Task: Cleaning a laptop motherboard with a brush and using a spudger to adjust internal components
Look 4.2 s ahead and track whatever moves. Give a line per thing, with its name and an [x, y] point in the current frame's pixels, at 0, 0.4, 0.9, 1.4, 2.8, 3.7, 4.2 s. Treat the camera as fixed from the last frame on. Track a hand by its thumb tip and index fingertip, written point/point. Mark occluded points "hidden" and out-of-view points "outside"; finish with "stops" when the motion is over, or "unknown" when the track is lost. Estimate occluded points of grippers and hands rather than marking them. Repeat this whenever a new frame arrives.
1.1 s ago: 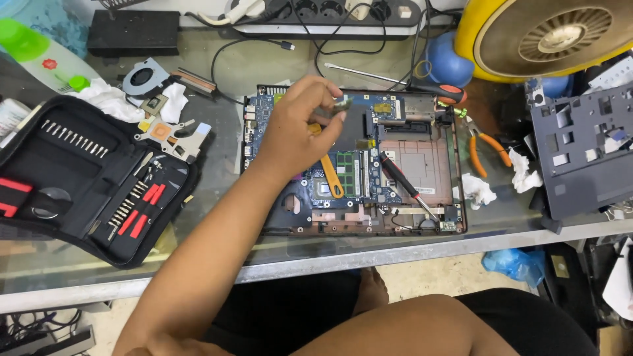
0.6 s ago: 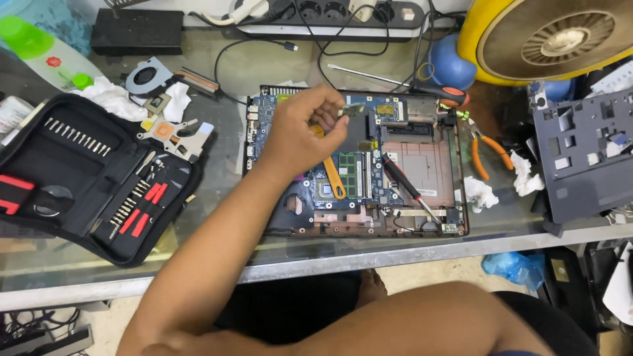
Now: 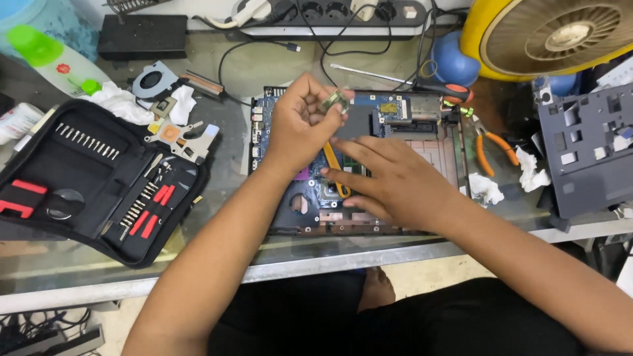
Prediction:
small green circuit board: [334, 101] [329, 90] [308, 110] [333, 122] [348, 138] [348, 141] [351, 143]
orange-handled brush: [332, 160] [332, 160] [338, 145] [361, 130] [401, 125] [381, 132] [435, 115]
left hand: [338, 109]/[329, 107] [336, 100]/[330, 89] [315, 116]/[313, 110] [331, 125]/[332, 122] [350, 138]/[349, 153] [346, 138]/[350, 155] [350, 144]/[347, 161]
right hand: [347, 202]/[329, 176] [346, 196]/[344, 170] [359, 166]/[351, 163] [396, 142]/[380, 134] [367, 140]/[369, 132] [365, 150]/[362, 145] [391, 157]/[388, 139]

